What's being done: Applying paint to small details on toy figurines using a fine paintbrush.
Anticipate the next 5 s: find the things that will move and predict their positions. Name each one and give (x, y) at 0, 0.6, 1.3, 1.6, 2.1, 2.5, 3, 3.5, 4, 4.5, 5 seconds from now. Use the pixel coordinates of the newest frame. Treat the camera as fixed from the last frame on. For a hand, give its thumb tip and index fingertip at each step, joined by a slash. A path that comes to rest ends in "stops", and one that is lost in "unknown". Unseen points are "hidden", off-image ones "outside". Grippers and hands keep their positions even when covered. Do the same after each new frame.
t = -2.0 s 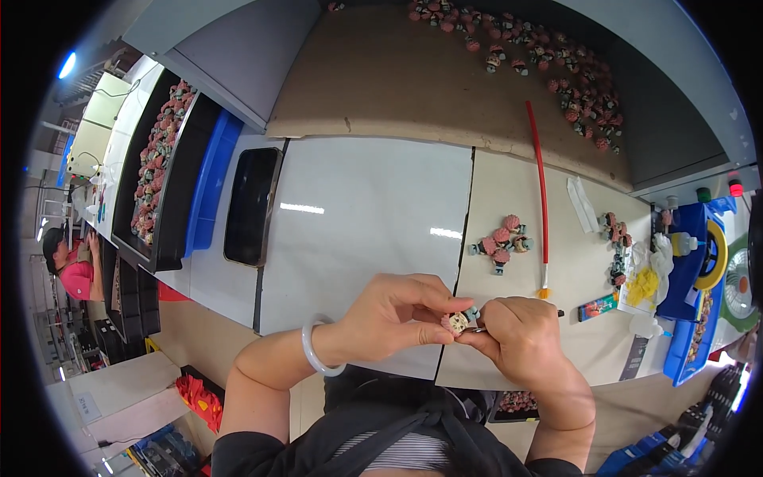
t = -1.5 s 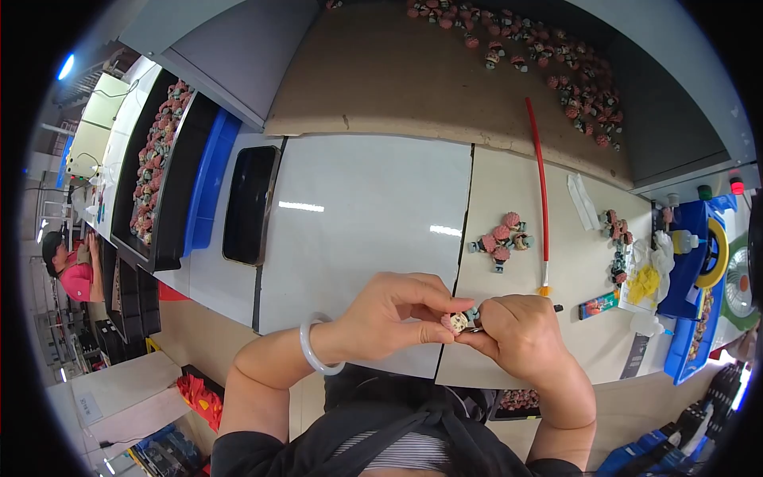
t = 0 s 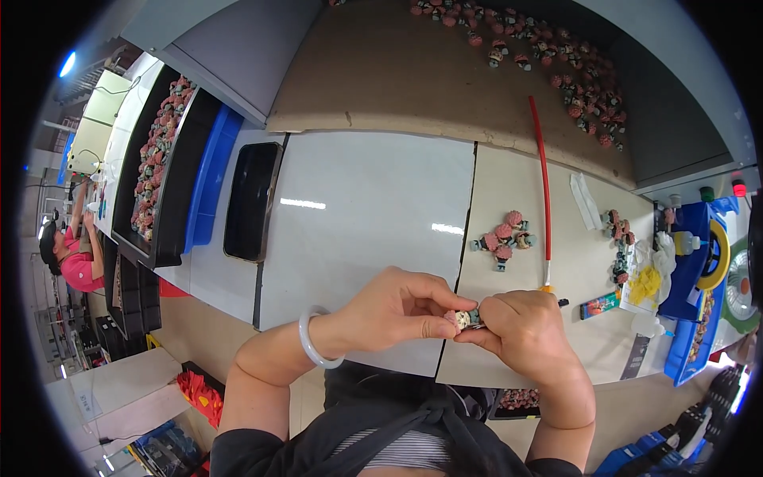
small pink-haired toy figurine: (465, 318) (447, 318) (450, 326) (449, 326) (448, 329) (453, 326) (451, 326) (463, 312) hidden hidden hidden
small pink-haired toy figurine: (516, 221) (516, 221) (516, 221) (516, 221) (516, 221) (516, 221) (516, 221) (516, 221) (516, 221) (516, 221) (468, 293)
black metal tweezers: (479, 326) (481, 321) (475, 326) (471, 327) (475, 328) (479, 324) (474, 323) (531, 306) (531, 303) (461, 322) (509, 298)
left hand: (450, 338)/(471, 307) (439, 293)/(459, 304) (449, 315)/(460, 312) (452, 316)/(457, 312) (448, 320)/(455, 318) (448, 319)/(468, 310) (448, 321)/(460, 312) (452, 306)/(477, 292) (188, 193)/(194, 175) (477, 200)/(482, 187) (475, 273)/(464, 265)
right hand: (454, 340)/(496, 324) (463, 326)/(488, 314) (455, 337)/(492, 325) (455, 340)/(486, 325) (455, 342)/(488, 327) (456, 338)/(495, 327) (458, 334)/(493, 324) (498, 303)/(512, 289) (495, 302)/(508, 274) (445, 333)/(465, 320) (465, 315)/(475, 269)

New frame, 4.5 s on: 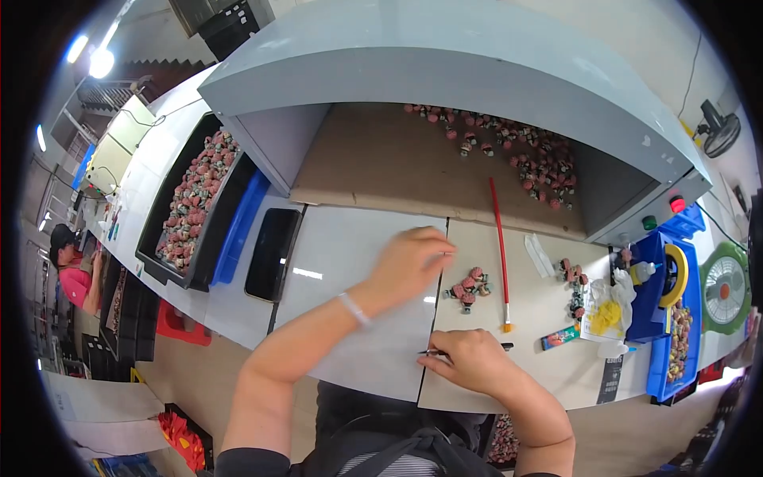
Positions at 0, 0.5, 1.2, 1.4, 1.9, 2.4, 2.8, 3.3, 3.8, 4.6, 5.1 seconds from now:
small pink-haired toy figurine: (478, 274) (437, 323) (443, 343) (443, 345) (442, 347) (438, 342) (438, 337) (441, 335) (435, 335) stops
black metal tweezers: (436, 353) (471, 329) (472, 343) (472, 343) (469, 345) (469, 345) (471, 342) (474, 340) (456, 342) (448, 347) (449, 346)
left hand: (446, 261)/(450, 252) (442, 309)/(435, 306) (430, 332)/(436, 320) (430, 333)/(430, 322) (428, 339)/(427, 320) (430, 338)/(429, 316) (427, 327)/(429, 307) (430, 343)/(435, 309) (429, 356)/(434, 323) (428, 362)/(430, 331) (430, 363)/(428, 331)
right hand: (423, 360)/(440, 352) (438, 344)/(443, 308) (425, 369)/(437, 327) (427, 374)/(436, 329) (427, 378)/(432, 331) (424, 363)/(435, 323) (427, 359)/(441, 321) (429, 358)/(448, 323) (435, 348)/(459, 337) (433, 351)/(452, 342) (433, 350)/(453, 340)

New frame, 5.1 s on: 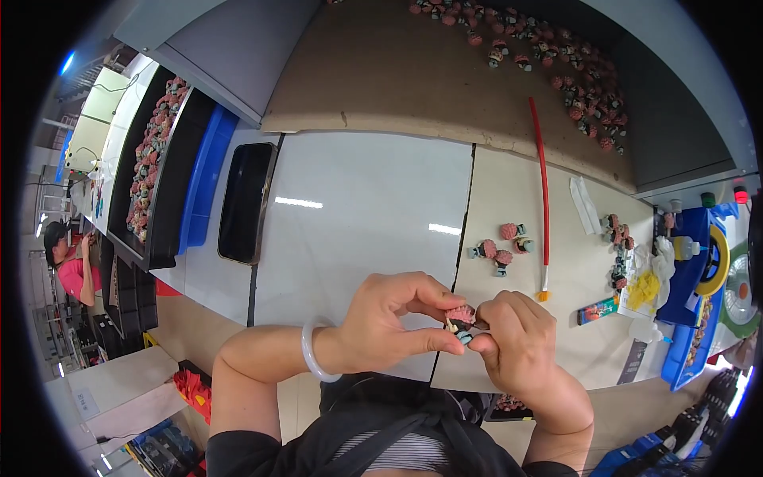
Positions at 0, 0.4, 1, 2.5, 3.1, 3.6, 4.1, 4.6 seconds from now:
small pink-haired toy figurine: (460, 323) (463, 321) (465, 318) (462, 287) (461, 287) (461, 295) hidden hidden
long red paintbrush: (545, 197) (545, 197) (545, 197) (545, 200) (523, 201) (619, 276) (603, 186) (547, 202)
black metal tweezers: (479, 330) (481, 329) (485, 323) (540, 250) (527, 254) (521, 302) (564, 260) (558, 250)
left hand: (453, 354)/(452, 309) (453, 351)/(453, 307) (453, 347)/(456, 303) (460, 313)/(453, 278) (463, 311)/(451, 278) (461, 315)/(452, 286) (364, 244)/(355, 207) (388, 216)/(405, 196)
right hand: (459, 340)/(484, 318) (458, 340)/(488, 322) (462, 336)/(489, 315) (513, 266)/(533, 249) (502, 272)/(520, 254) (505, 285)/(504, 283) (560, 269)/(565, 257) (550, 252)/(557, 237)

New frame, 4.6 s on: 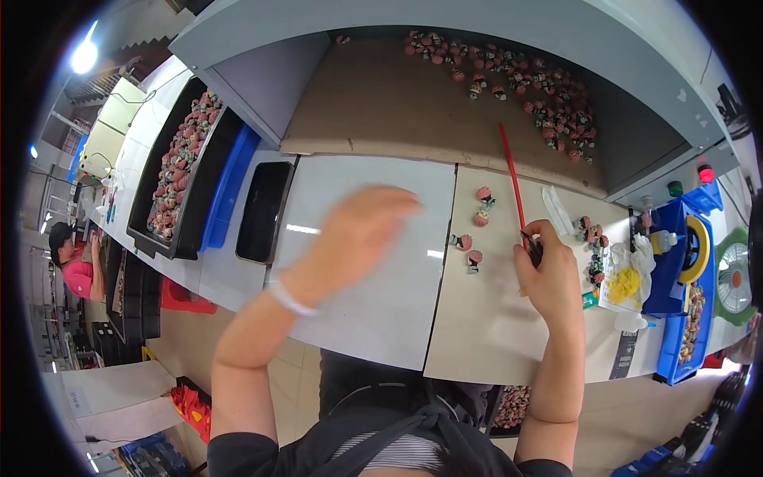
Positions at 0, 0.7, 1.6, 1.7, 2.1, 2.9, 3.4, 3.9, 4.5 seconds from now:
small pink-haired toy figurine: (461, 242) (436, 274) (429, 277) (433, 277) (430, 267) (439, 287) (444, 293) stops
long red paintbrush: (519, 207) (515, 200) (515, 200) (515, 200) (515, 200) (568, 284) (572, 260) (511, 197) (511, 197)
black metal tweezers: (532, 248) (504, 272) (506, 277) (507, 277) (544, 238) (512, 295) (534, 278) (476, 301) (468, 301)
left hand: (387, 219)/(400, 202) (432, 298)/(448, 259) (434, 306)/(430, 268) (435, 306)/(436, 269) (430, 267)/(449, 262) (445, 304)/(447, 276) (446, 310)/(455, 280) (441, 316)/(451, 276) (440, 323)/(453, 280)
right hand: (524, 250)/(531, 238) (490, 269)/(496, 258) (501, 282)/(503, 267) (500, 285)/(502, 270) (523, 250)/(533, 242) (487, 275)/(498, 276) (508, 265)/(518, 263) (465, 301)/(472, 291) (446, 310)/(471, 304)

